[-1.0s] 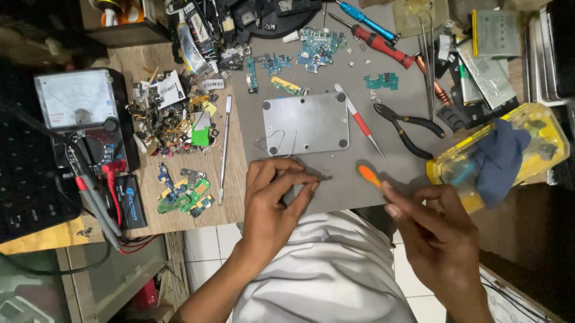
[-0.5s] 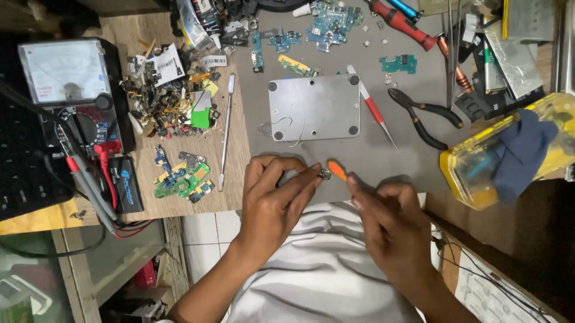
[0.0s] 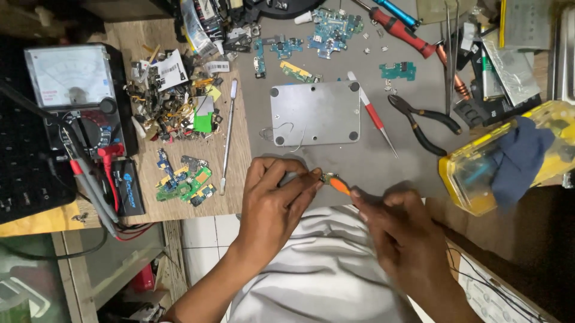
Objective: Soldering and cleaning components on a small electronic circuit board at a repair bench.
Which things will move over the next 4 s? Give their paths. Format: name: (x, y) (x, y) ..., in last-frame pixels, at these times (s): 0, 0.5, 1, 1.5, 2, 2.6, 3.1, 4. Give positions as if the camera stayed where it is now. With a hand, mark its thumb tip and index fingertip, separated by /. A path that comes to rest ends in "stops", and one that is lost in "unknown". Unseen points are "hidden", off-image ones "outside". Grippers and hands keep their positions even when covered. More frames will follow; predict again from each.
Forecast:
orange toothbrush: (341, 187) (376, 191) (382, 152) (345, 180) (357, 185) (335, 182) (341, 182) (340, 181)
right hand: (373, 211)/(355, 191) (396, 214)/(392, 195) (400, 194)/(397, 173) (375, 214)/(357, 188) (389, 213)/(371, 194) (390, 223)/(357, 188) (392, 205)/(357, 185) (383, 204)/(354, 182)

